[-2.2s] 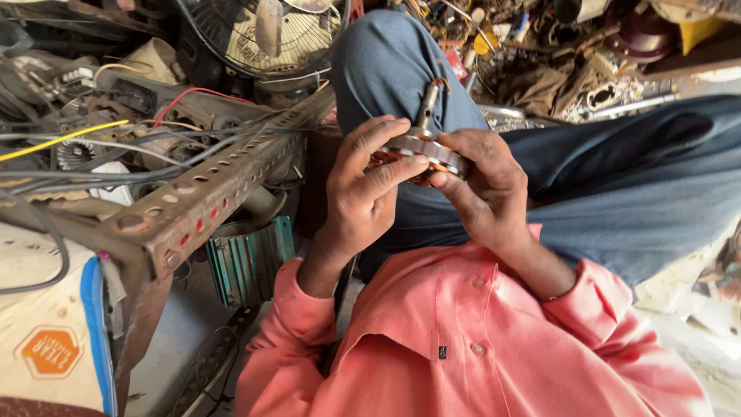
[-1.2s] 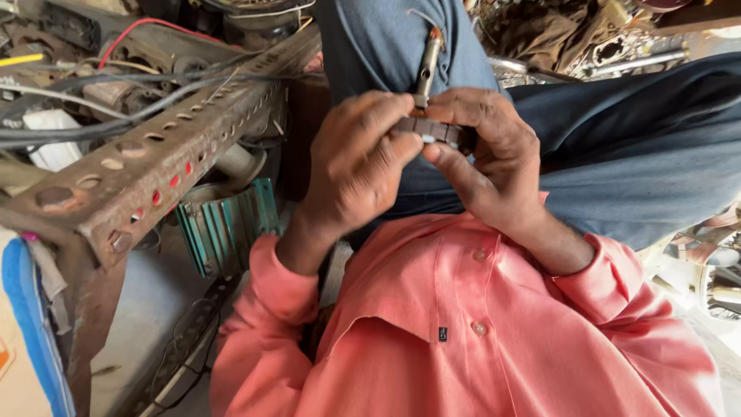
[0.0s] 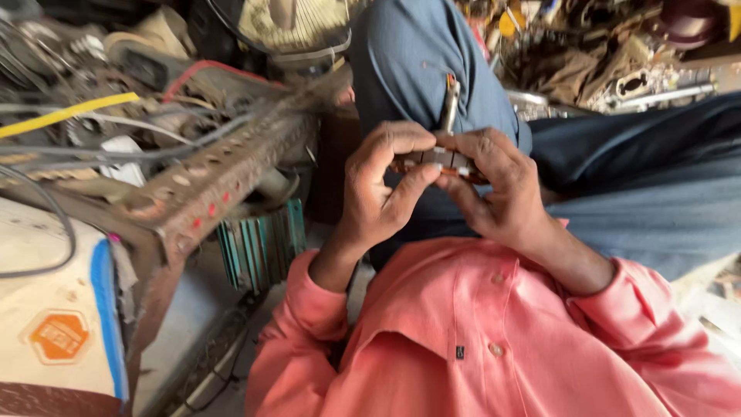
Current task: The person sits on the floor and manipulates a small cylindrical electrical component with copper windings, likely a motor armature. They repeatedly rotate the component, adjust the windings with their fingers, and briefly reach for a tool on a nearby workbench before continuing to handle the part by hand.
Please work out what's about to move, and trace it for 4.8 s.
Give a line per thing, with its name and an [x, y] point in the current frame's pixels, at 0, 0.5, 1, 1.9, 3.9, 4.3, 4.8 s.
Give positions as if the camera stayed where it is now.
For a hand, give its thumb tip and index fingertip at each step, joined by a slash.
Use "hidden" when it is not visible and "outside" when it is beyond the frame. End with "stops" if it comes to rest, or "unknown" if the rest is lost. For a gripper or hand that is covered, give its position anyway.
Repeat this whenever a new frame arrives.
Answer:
copper-wound motor armature with shaft: [440, 160] [444, 159] [436, 153] [438, 144] [445, 164] [458, 161] [459, 158]
left hand: [436, 163]/[427, 138] [430, 166]/[430, 149] [412, 153]/[419, 153] [413, 157]/[430, 140] [483, 187]/[427, 127] [490, 196]/[449, 125] [455, 160]/[447, 130]
right hand: [434, 177]/[440, 136] [445, 173]/[453, 149] [435, 166]/[449, 133] [416, 162]/[436, 130] unknown

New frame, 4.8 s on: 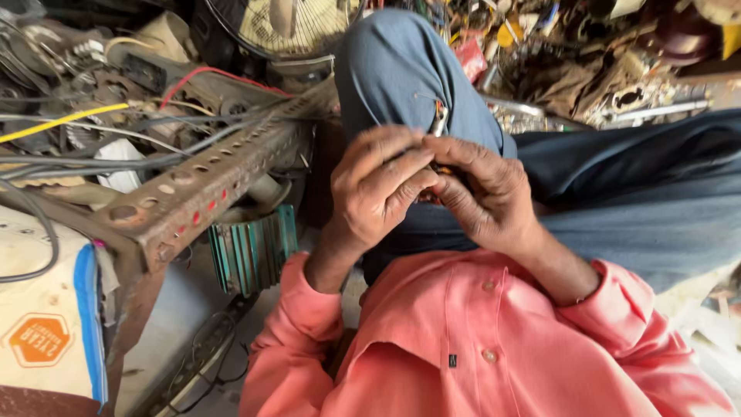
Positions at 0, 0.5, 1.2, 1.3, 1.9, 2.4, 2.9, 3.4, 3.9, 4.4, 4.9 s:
copper-wound motor armature with shaft: [438, 174] [436, 180] [440, 182] [454, 189] [548, 139] [676, 74] [712, 22] [693, 62] [677, 70] [628, 69] [653, 80]
left hand: [433, 176]/[425, 148] [424, 195]/[427, 174] [415, 183]/[415, 168] [432, 196]/[436, 178] [529, 149]/[544, 125] [628, 58]/[654, 27] [700, 50]/[737, 27] [682, 47]/[709, 32] [659, 32]/[684, 22] outside/[587, 13] outside/[631, 12]
right hand: [440, 178]/[434, 140] [420, 197]/[437, 162] [426, 192]/[439, 169] [428, 190]/[441, 168] [509, 149]/[544, 125] [627, 81]/[674, 67] [659, 47]/[693, 48] [654, 57]/[688, 58] [641, 72]/[678, 78] [734, 93]/[706, 52] outside/[668, 43]

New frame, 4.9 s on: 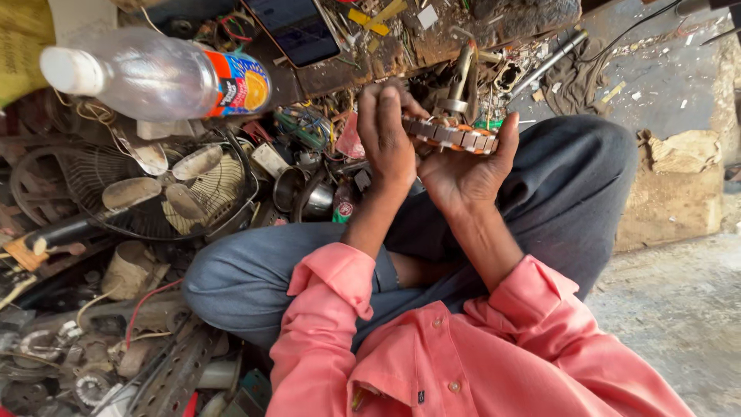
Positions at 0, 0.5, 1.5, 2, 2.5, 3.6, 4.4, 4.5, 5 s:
copper-wound motor armature with shaft: [449, 136] [459, 138] [457, 145] [465, 146] [464, 141] [438, 144] [448, 150] stops
black smartphone: [294, 27] [294, 27] [294, 27] [294, 27] [294, 27] outside [224, 354] hidden hidden
left hand: [390, 92]/[398, 96] [443, 137]/[440, 127] [455, 145]/[444, 145] [455, 150]/[447, 147] [466, 143]/[453, 143] outside/[246, 15] [248, 345]/[219, 353] [261, 331]/[234, 339] [271, 312]/[251, 311]
right hand: [525, 119]/[444, 98] [509, 115]/[465, 98] [488, 114]/[449, 108] [501, 109]/[457, 103] [496, 111]/[461, 111] [487, 106]/[444, 114] [510, 117]/[446, 99] [512, 118]/[446, 97] [512, 120]/[439, 105]

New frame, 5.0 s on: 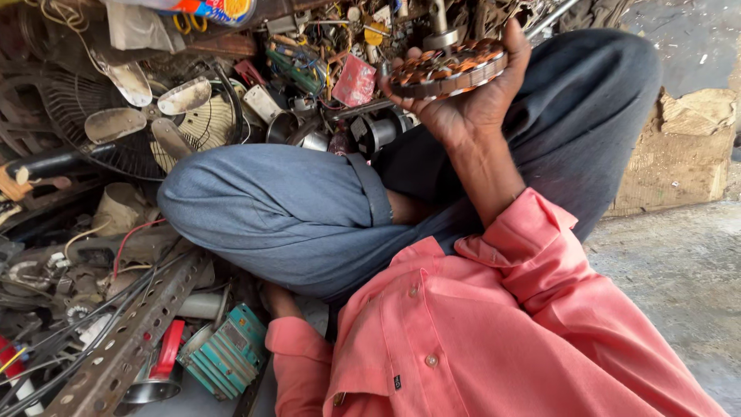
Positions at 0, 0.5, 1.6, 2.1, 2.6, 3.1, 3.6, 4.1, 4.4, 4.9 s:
copper-wound motor armature with shaft: [448, 72] [459, 84] [470, 74] [474, 75] [480, 55] outside outside [423, 7] [421, 10] outside
left hand: [264, 257]/[244, 256] [232, 230]/[218, 219] [465, 98]/[456, 89] [467, 88]/[456, 80] [471, 75]/[458, 65] outside outside outside outside [431, 0]/outside
right hand: [520, 25]/[441, 13] [542, 48]/[456, 21] [525, 36]/[471, 21] [525, 38]/[477, 22] [526, 14]/[478, 16] outside outside outside outside outside

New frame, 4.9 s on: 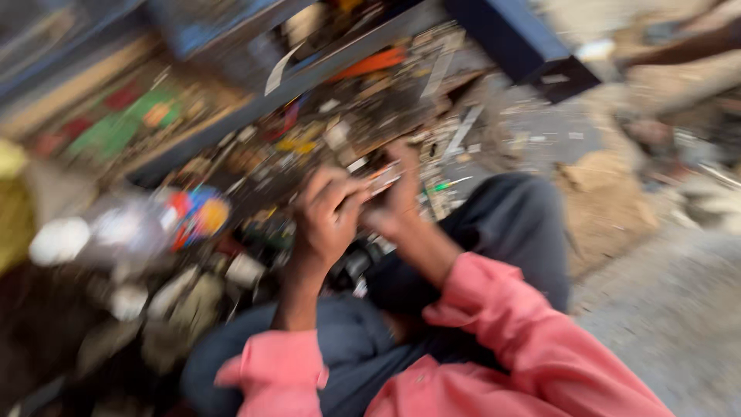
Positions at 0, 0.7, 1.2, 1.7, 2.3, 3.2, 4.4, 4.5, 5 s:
right hand: [391, 143]/[362, 140] [390, 143]/[366, 138] [377, 145]/[336, 154] [382, 144]/[338, 152] [397, 136]/[350, 138] [399, 138]/[358, 148] stops

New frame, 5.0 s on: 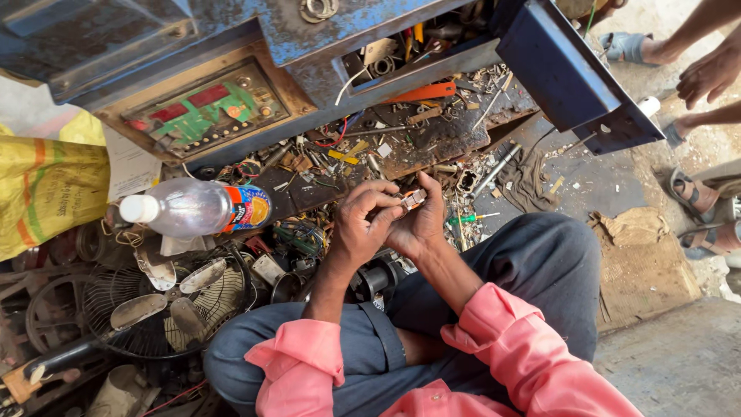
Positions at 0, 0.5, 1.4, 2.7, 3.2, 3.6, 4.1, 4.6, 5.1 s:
copper-wound motor armature with shaft: [406, 200] [406, 196] [401, 207] [352, 210] [362, 216] [366, 219] [364, 218] [356, 226] [352, 222]
small dark metal piece: hidden hidden hidden hidden hidden hidden hidden [683, 210] [706, 202]
left hand: [391, 210]/[385, 203] [364, 198]/[359, 196] [339, 195]/[346, 185] [352, 225]/[344, 200] [359, 230]/[355, 205] [362, 232]/[358, 208] [360, 231]/[354, 214] [354, 237]/[350, 217] [347, 236]/[344, 213]
right hand: [427, 169]/[392, 169] [439, 166]/[387, 168] [432, 172]/[381, 175] [484, 129]/[482, 114] [498, 87]/[492, 77] [493, 85]/[491, 77] [539, 143]/[556, 150] [725, 190]/[690, 173] outside/[688, 180]

